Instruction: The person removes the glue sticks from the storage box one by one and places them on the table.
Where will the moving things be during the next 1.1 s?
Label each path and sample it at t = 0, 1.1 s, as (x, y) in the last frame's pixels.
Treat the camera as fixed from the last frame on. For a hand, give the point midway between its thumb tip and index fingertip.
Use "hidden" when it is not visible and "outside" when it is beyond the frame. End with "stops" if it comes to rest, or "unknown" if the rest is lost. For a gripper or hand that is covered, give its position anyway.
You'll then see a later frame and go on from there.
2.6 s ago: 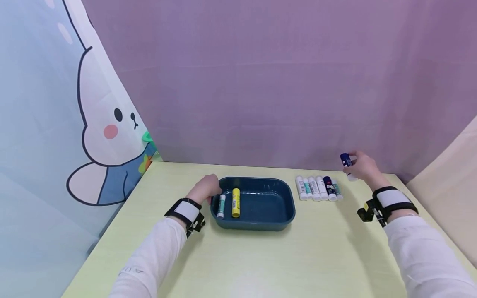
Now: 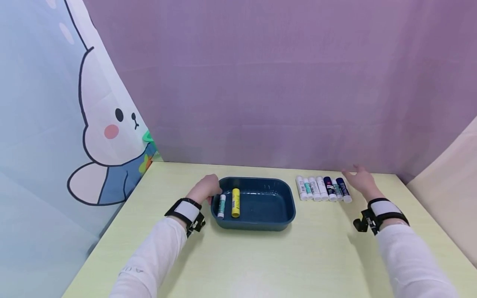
right hand: (348, 167) (289, 135)

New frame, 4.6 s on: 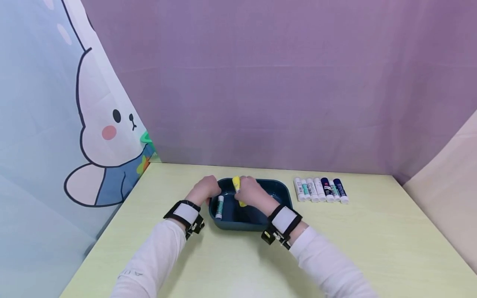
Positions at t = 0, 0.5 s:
yellow glue stick: (239, 191) (265, 177)
right hand: (236, 190) (261, 171)

